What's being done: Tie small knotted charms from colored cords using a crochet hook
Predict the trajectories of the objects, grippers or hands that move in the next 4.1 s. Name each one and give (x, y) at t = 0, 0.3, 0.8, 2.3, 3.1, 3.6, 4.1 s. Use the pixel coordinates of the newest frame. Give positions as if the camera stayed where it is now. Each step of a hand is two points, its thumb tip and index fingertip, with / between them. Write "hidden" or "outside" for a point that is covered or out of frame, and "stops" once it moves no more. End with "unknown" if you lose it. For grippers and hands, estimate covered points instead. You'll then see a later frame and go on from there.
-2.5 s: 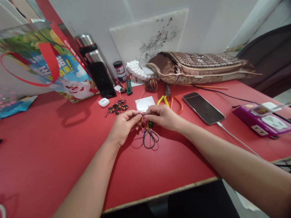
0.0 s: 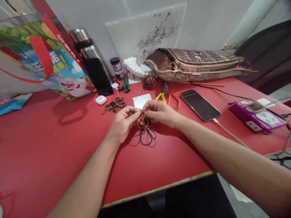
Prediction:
left hand: (145, 113)/(138, 113) (147, 115)/(141, 113) (145, 112)/(141, 114) (145, 117)/(143, 119) (150, 115)/(145, 121) (153, 124)/(145, 132) (147, 112)/(143, 115)
right hand: (143, 114)/(145, 112) (142, 114)/(144, 115) (142, 113)/(144, 114) (146, 108)/(148, 110) (143, 107)/(149, 110) (142, 108)/(151, 109) (144, 104)/(153, 108)

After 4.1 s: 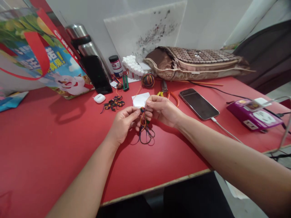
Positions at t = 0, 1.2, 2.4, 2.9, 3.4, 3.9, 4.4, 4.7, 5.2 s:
left hand: (146, 111)/(142, 114) (144, 110)/(140, 113) (146, 116)/(146, 116) (146, 118)/(144, 121) (148, 110)/(145, 118) (151, 115)/(142, 126) (145, 114)/(142, 119) (147, 114)/(143, 120) (149, 117)/(143, 117)
right hand: (143, 103)/(152, 106) (141, 113)/(146, 112) (143, 105)/(149, 107) (143, 104)/(151, 108) (143, 103)/(151, 107) (146, 102)/(155, 105) (144, 103)/(152, 105) (145, 102)/(152, 105) (143, 104)/(150, 108)

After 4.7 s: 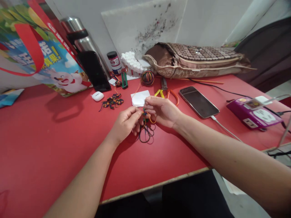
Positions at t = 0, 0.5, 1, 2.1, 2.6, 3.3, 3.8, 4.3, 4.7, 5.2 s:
left hand: (146, 112)/(142, 118) (148, 116)/(142, 115) (142, 112)/(137, 109) (144, 112)/(138, 111) (145, 111)/(140, 111) (143, 108)/(137, 108) (146, 107)/(139, 110) (144, 107)/(141, 111) (146, 108)/(141, 112) (147, 107)/(142, 110)
right hand: (144, 100)/(151, 103) (142, 102)/(149, 106) (139, 112)/(141, 108) (139, 110)/(143, 109) (140, 111)/(144, 109) (138, 108)/(142, 107) (137, 111)/(142, 110) (139, 113)/(142, 110) (139, 114)/(143, 111) (139, 107)/(144, 107)

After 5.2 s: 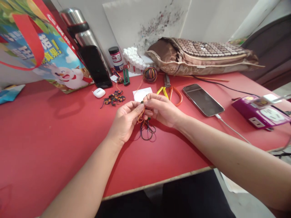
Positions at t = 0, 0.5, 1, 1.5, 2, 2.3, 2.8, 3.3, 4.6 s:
multicolored knotted cord: (144, 120) (146, 121) (144, 121) (145, 120) (146, 122) (146, 123) (148, 125) (151, 124) (150, 126)
left hand: (150, 104)/(144, 107) (148, 108)/(143, 108) (147, 103)/(142, 105) (150, 106)/(146, 109) (152, 110)/(147, 111) (154, 111)/(149, 113) (155, 116)/(149, 120) (156, 115)/(155, 119) (154, 106)/(155, 116)
right hand: (142, 104)/(146, 103) (142, 107)/(148, 105) (144, 101)/(147, 101) (146, 99)/(147, 102) (146, 97)/(146, 101) (146, 95)/(147, 100) (149, 97)/(162, 101) (150, 97)/(163, 102) (147, 98)/(157, 105)

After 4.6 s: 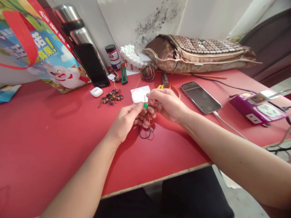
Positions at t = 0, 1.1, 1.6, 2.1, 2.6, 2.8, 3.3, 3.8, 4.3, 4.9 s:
multicolored knotted cord: (148, 124) (147, 122) (144, 119) (150, 121) (145, 117) stops
left hand: (151, 104)/(152, 115) (157, 113)/(150, 122) (147, 107)/(142, 109) (153, 111)/(152, 115) (141, 103)/(139, 106) (141, 100)/(138, 107) (139, 99)/(135, 104) (140, 102)/(139, 102) (140, 103)/(140, 111) (140, 101)/(142, 107)
right hand: (144, 96)/(154, 103) (151, 94)/(162, 98) (150, 85)/(151, 87) (136, 102)/(140, 104) (138, 93)/(138, 96) (136, 106)/(136, 102) (139, 102)/(141, 102) (135, 104)/(142, 104) (138, 104)/(143, 105) (137, 105)/(143, 101)

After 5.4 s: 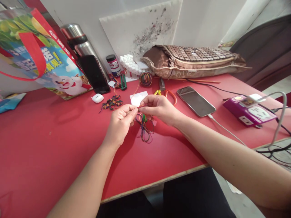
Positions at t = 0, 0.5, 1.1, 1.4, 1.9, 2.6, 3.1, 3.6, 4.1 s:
multicolored knotted cord: (143, 124) (143, 125) (142, 124) (143, 120) (147, 120) (144, 122) stops
left hand: (141, 109)/(140, 114) (138, 107)/(139, 103) (137, 110)/(139, 101) (139, 114)/(140, 99) (148, 120)/(147, 109) (139, 111)/(141, 94) (143, 114)/(144, 100) (145, 110)/(145, 109) (148, 113)/(147, 109)
right hand: (137, 111)/(141, 108) (138, 112)/(142, 110) (141, 113)/(138, 105) (148, 97)/(147, 93) (147, 93)/(149, 90) (136, 112)/(139, 111) (136, 111)/(137, 111) (142, 106)/(136, 94) (134, 112)/(140, 116)

